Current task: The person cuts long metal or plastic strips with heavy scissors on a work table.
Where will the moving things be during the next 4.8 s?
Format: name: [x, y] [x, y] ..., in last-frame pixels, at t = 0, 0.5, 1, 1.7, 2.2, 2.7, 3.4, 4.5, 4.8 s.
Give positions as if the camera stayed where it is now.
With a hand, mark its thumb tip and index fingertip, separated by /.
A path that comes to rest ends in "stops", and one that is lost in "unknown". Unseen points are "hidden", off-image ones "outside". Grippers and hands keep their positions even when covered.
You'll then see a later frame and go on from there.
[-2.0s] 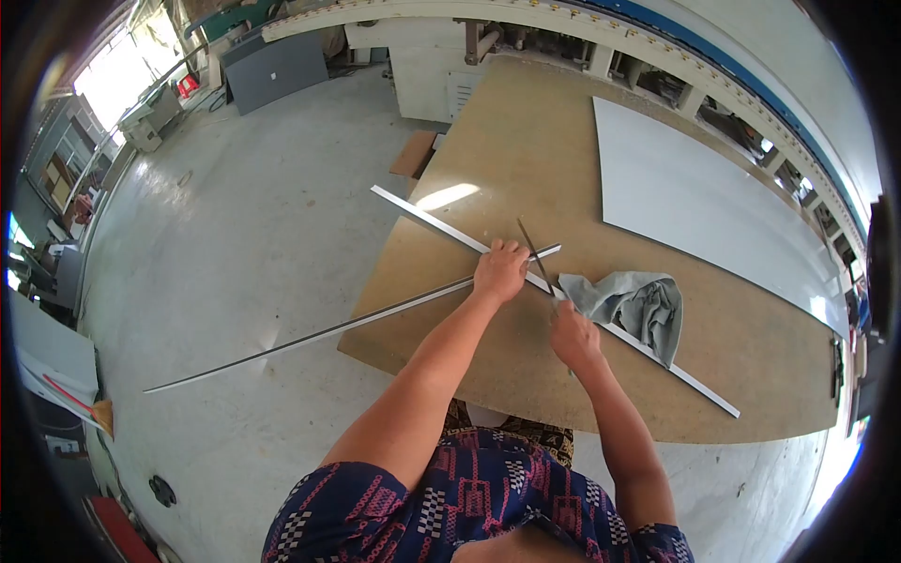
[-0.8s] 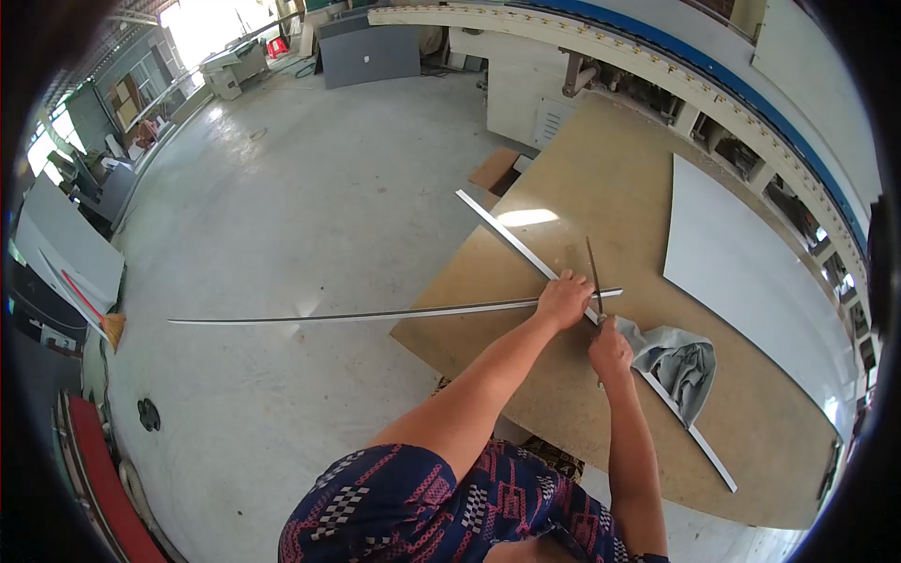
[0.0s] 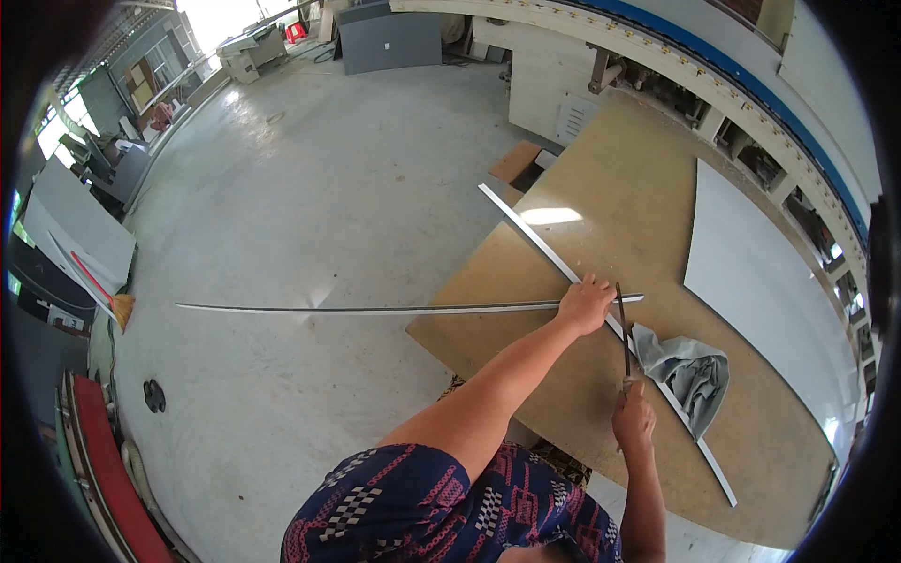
thin hand saw blade with wrapped handle: [626, 355] [626, 352] [624, 346] [627, 347] [626, 344] [627, 343] [626, 328] [622, 303] [625, 347]
long silver edge strip with dark channel: [420, 311] [435, 309] [438, 310] [428, 310] [462, 312] [476, 311] [469, 312] [443, 310] [441, 309]
right hand: [622, 400]/[635, 388] [622, 401]/[633, 392] [619, 392]/[631, 386] [624, 393]/[636, 379] [622, 392]/[632, 382] [625, 390]/[634, 381] [625, 371]/[632, 362] [622, 340]/[628, 331] [623, 386]/[632, 377]

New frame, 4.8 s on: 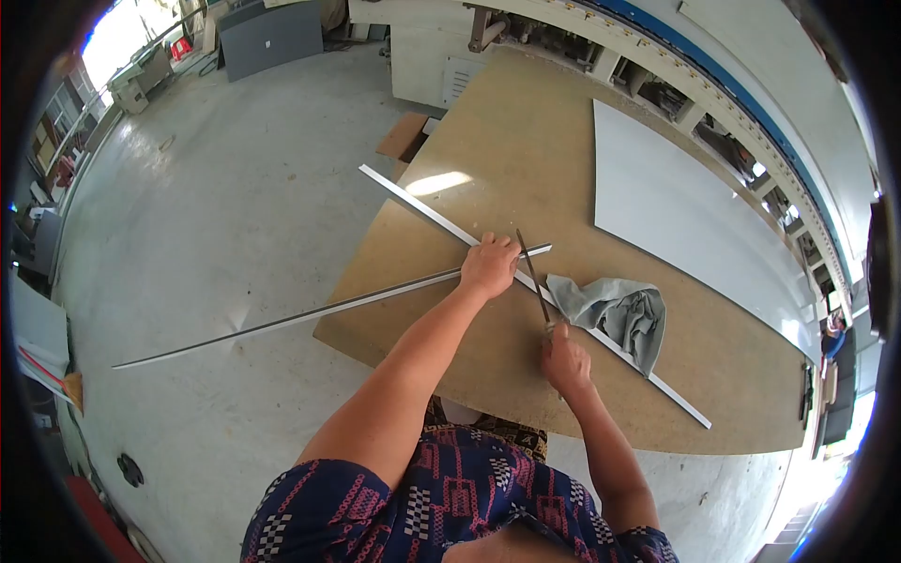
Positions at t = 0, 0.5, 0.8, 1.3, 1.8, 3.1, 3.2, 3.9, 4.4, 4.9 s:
thin hand saw blade with wrapped handle: [542, 301] [538, 288] [528, 255] [527, 253] [527, 253] [542, 294] [540, 286] [528, 257] stops
long silver edge strip with dark channel: [341, 305] [335, 306] [315, 313] stops
right hand: [550, 342]/[558, 330] [548, 340]/[559, 328] [537, 294]/[542, 279] [539, 296]/[547, 283] [540, 299]/[547, 289] [552, 340]/[560, 326] [553, 334]/[560, 322] [537, 296]/[543, 284] stops

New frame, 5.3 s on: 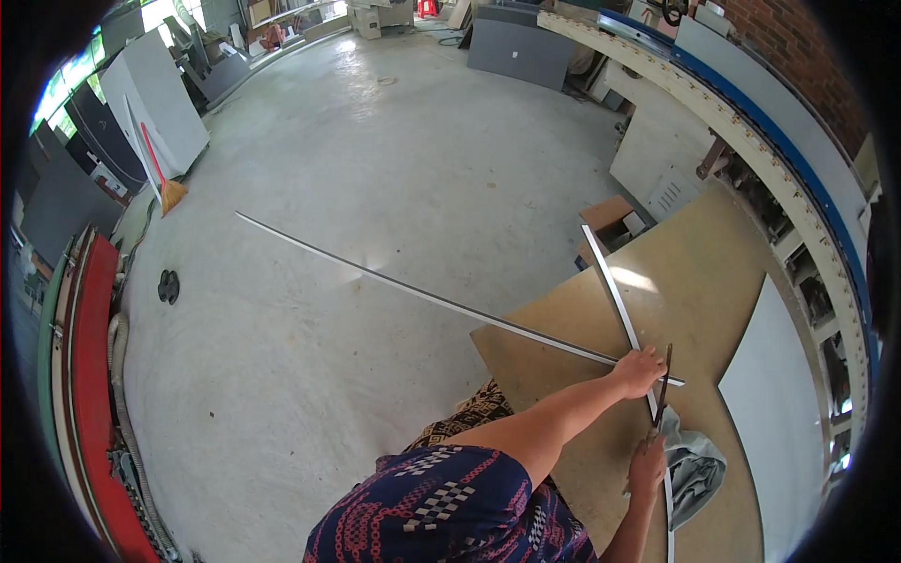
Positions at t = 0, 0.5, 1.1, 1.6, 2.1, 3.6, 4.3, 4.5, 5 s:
thin hand saw blade with wrapped handle: [660, 408] [660, 412] [662, 401] [659, 411] [659, 412] [661, 400] [660, 410] [665, 383] [663, 388]
right hand: [644, 446]/[655, 439] [640, 454]/[653, 447] [647, 441]/[656, 436] [641, 455]/[654, 446] [642, 449]/[653, 446] [649, 439]/[661, 430] [643, 448]/[654, 444] [652, 417]/[662, 414] [651, 423]/[661, 417]

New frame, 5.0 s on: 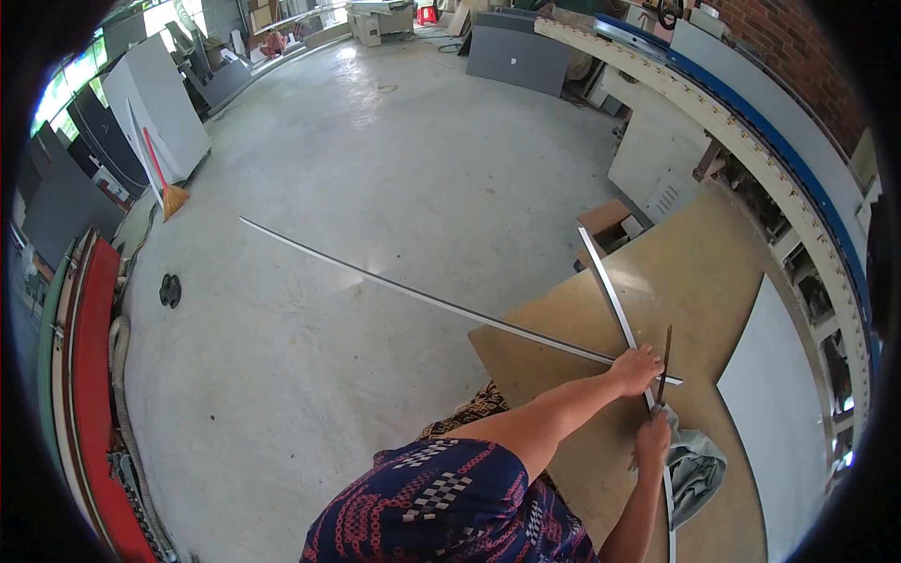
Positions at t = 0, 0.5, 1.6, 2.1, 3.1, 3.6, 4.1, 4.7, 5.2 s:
thin hand saw blade with wrapped handle: [660, 387] [658, 400] [660, 401] [658, 406] [653, 417] [655, 411] [655, 415] [656, 414] [664, 388]
long silver edge strip with dark channel: [479, 317] [479, 317] [481, 319] [506, 325] [505, 322] [517, 329] [540, 337] [541, 340] [550, 345]
right hand: [649, 422]/[659, 416] [646, 441]/[655, 433] [646, 436]/[658, 425] [642, 446]/[654, 442] [636, 455]/[647, 452] [639, 447]/[647, 447] [642, 449]/[649, 446] [640, 453]/[646, 448] [652, 418]/[654, 413]

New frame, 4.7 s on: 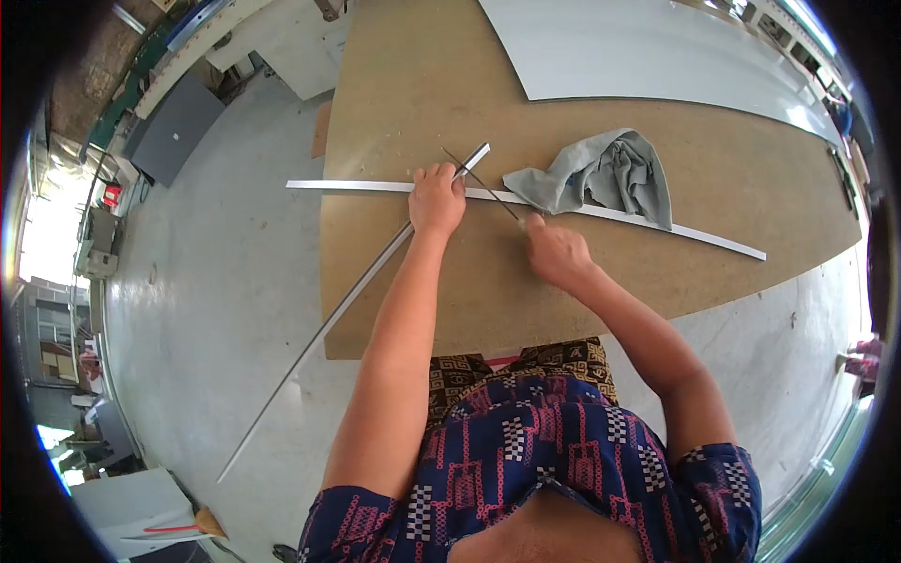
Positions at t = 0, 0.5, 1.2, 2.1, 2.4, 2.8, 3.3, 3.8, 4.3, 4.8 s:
thin hand saw blade with wrapped handle: [501, 201] [475, 178] [482, 182] [496, 199] [497, 189] [498, 182] [489, 175] [501, 185] [521, 199] [519, 197]
long silver edge strip with dark channel: [346, 303] [351, 300] [343, 310] [332, 323] [331, 322] [334, 314] [337, 307] [336, 309] [331, 315] [351, 297]
left hand: [459, 181]/[451, 177] [461, 180]/[452, 180] [463, 183]/[455, 182] [453, 217]/[445, 211] [455, 212]/[447, 208] [463, 192]/[453, 183] [471, 179]/[464, 178] stops
right hand: [536, 242]/[538, 229] [503, 208]/[502, 200] [514, 231]/[520, 215] [517, 241]/[530, 228] [520, 234]/[531, 222] [516, 220]/[530, 208] [509, 214]/[524, 209] [526, 220]/[538, 213] [547, 238]/[556, 226] [552, 242]/[557, 232]

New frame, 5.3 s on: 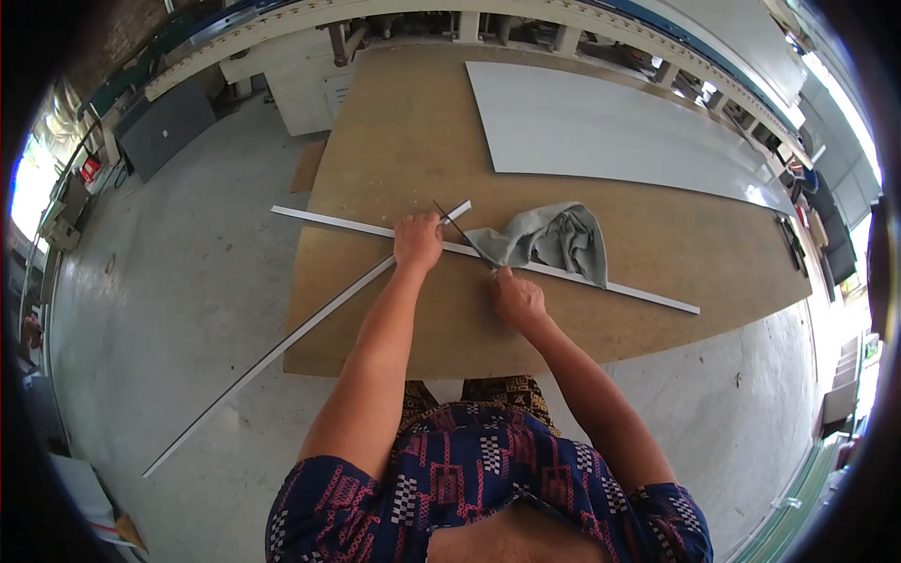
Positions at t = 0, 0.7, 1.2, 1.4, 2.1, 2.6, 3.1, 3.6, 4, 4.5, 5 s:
thin hand saw blade with wrapped handle: [477, 249] [462, 232] [460, 229] [481, 249] [464, 234] [472, 241] [478, 248] [476, 247] [461, 235] [470, 241] [462, 236]
right hand: [497, 287]/[505, 280] [486, 263]/[488, 261] [477, 257]/[479, 252] [507, 287]/[508, 281] [486, 266]/[486, 264] [496, 279]/[499, 273] [507, 288]/[508, 281] [500, 287]/[503, 280] [482, 269]/[485, 264] [491, 277]/[493, 273] [485, 271]/[488, 266]

